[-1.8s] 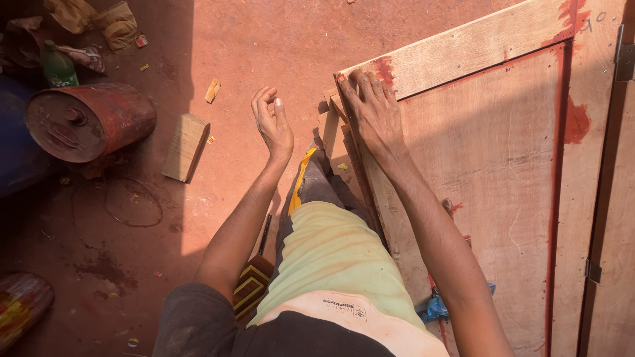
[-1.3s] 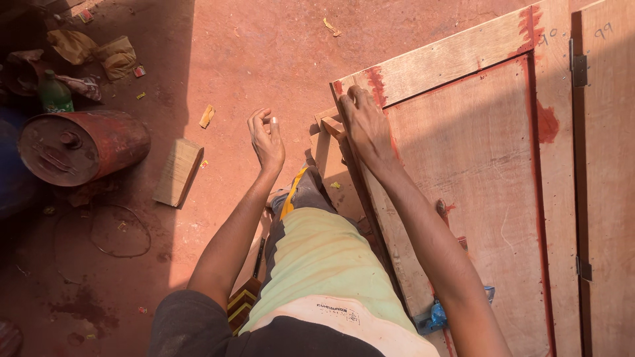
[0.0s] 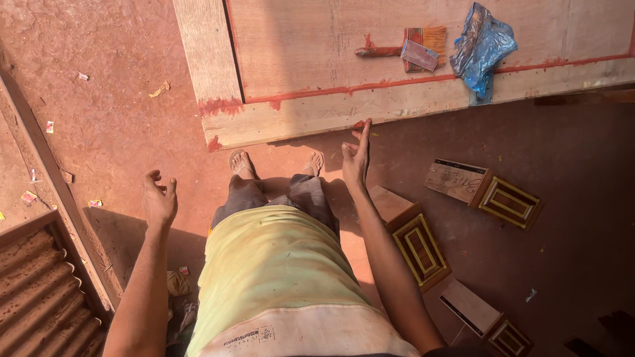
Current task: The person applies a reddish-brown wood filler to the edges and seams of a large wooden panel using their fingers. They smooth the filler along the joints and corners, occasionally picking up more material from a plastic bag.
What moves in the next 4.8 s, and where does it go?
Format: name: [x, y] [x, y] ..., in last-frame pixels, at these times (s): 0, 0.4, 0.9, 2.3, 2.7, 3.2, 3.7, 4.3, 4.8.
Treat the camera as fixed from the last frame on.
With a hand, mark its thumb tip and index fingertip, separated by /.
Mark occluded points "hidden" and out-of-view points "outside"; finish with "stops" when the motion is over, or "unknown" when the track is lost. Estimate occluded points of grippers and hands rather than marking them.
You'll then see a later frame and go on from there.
blue plastic bag of filler: [482, 50] [482, 50] [482, 50] [456, 44] [454, 42] [463, 43] [466, 50] stops
left hand: [173, 179]/[156, 171] [171, 206]/[157, 200] [171, 189]/[159, 181] [236, 177]/[219, 168] [256, 175]/[239, 167] [250, 174]/[237, 164] [221, 174]/[209, 164] [228, 177]/[216, 167] [246, 175]/[235, 164]
right hand: [344, 147]/[370, 121] [299, 162]/[308, 129] [305, 163]/[308, 133] [443, 45]/[444, 52] [472, 57]/[477, 49] [468, 55]/[472, 52] [423, 125]/[440, 107] [408, 123]/[417, 107] [434, 116]/[446, 101]

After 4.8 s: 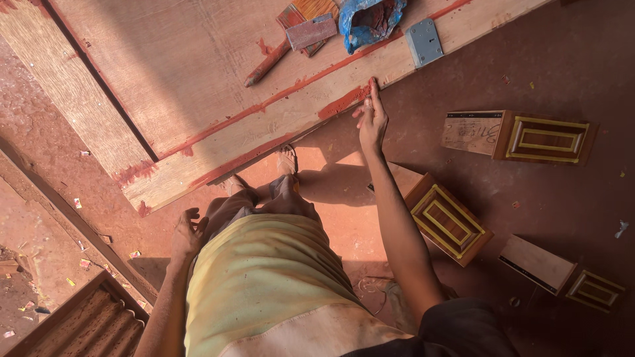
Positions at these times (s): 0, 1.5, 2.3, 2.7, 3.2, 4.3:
left hand: [205, 220]/[194, 211] [217, 219]/[207, 213] [217, 224]/[208, 219] [218, 223]/[208, 216] [209, 228]/[200, 222] [182, 255]/[175, 249]
right hand: [367, 101]/[375, 80] [355, 113]/[369, 89] [327, 129]/[332, 107] [282, 160]/[276, 137] [298, 158]/[303, 132] [190, 214]/[176, 190]

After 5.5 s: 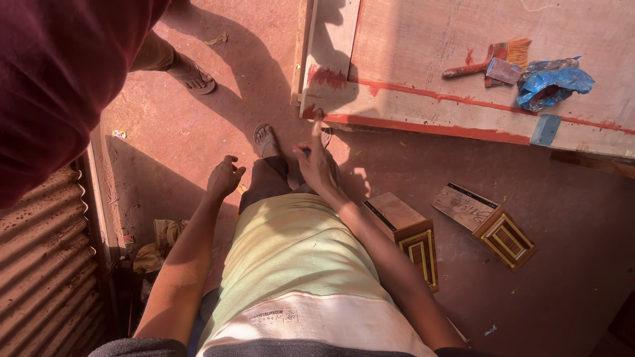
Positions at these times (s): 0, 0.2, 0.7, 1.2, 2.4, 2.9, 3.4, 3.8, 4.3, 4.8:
blue plastic bag of filler: [551, 83] [551, 83] [551, 83] [522, 80] [539, 89] stops
left hand: [244, 169]/[234, 161] [247, 166]/[237, 158] [282, 161]/[270, 152] [384, 168]/[373, 164] [448, 180]/[440, 176] [477, 186]/[468, 179] [479, 182]/[470, 175] [477, 186]/[466, 179] [476, 185]/[465, 178] [479, 180]/[468, 174]
right hand: [299, 147]/[320, 116] [302, 155]/[310, 122] [518, 127]/[536, 115] [531, 99]/[529, 101] [634, 163]/[631, 159] [618, 157]/[629, 150] [599, 158]/[605, 150] [614, 165]/[630, 156] [618, 159]/[632, 150] [579, 160]/[587, 149]

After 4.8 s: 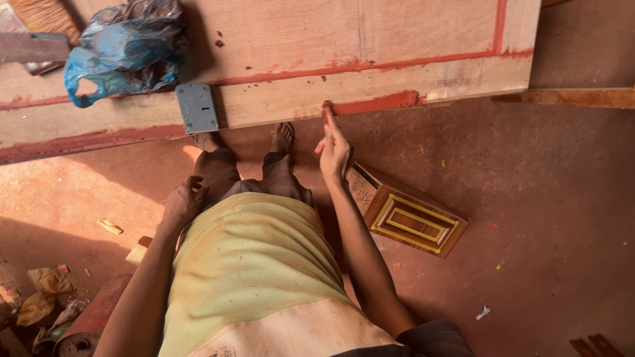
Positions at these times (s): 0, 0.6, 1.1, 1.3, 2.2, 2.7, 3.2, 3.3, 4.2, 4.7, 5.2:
left hand: [206, 186]/[199, 180] [197, 192]/[190, 185] [184, 191]/[177, 185] [180, 189]/[174, 182] [176, 189]/[170, 184] [178, 182]/[172, 175] [195, 190]/[188, 183] [204, 190]/[197, 183] [208, 177]/[201, 166] [255, 162]/[248, 159] [305, 154]/[300, 146]
right hand: [334, 129]/[336, 111] [328, 135]/[346, 112] [274, 136]/[280, 112] [267, 139]/[270, 114] [249, 142]/[260, 111] [269, 147]/[289, 116] [384, 113]/[418, 99] [363, 116]/[392, 100] [310, 127]/[307, 114] [512, 104]/[533, 92] [525, 106]/[535, 87]

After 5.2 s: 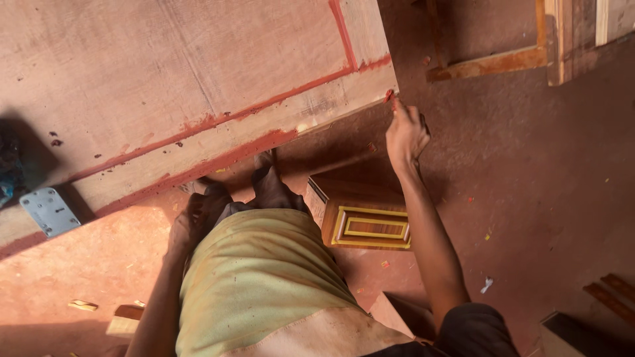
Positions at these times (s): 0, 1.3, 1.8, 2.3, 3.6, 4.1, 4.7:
left hand: [205, 210]/[201, 202] [210, 207]/[203, 202] [208, 208]/[201, 201] [209, 207]/[202, 201] [197, 215]/[189, 210] stops
right hand: [399, 112]/[399, 94] [350, 121]/[355, 104] [396, 103]/[401, 90] [330, 134]/[340, 112] [284, 160]/[296, 128] [302, 147]/[324, 116] [312, 136]/[330, 103]

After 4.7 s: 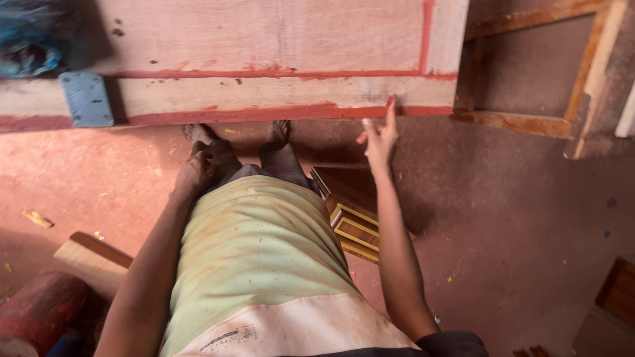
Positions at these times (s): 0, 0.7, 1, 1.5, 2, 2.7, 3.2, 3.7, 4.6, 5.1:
left hand: [216, 162]/[208, 155] [214, 163]/[206, 157] [210, 164]/[202, 158] [197, 169]/[188, 164] [188, 169]/[181, 164] [186, 184]/[177, 183] [187, 177]/[180, 176] [190, 174]/[182, 172] [128, 186]/[129, 186] [96, 155]/[102, 156]
right hand: [364, 119]/[393, 94] [369, 116]/[397, 96] [325, 120]/[353, 95] [270, 111]/[297, 74] [196, 129]/[203, 84] outside outside outside outside outside

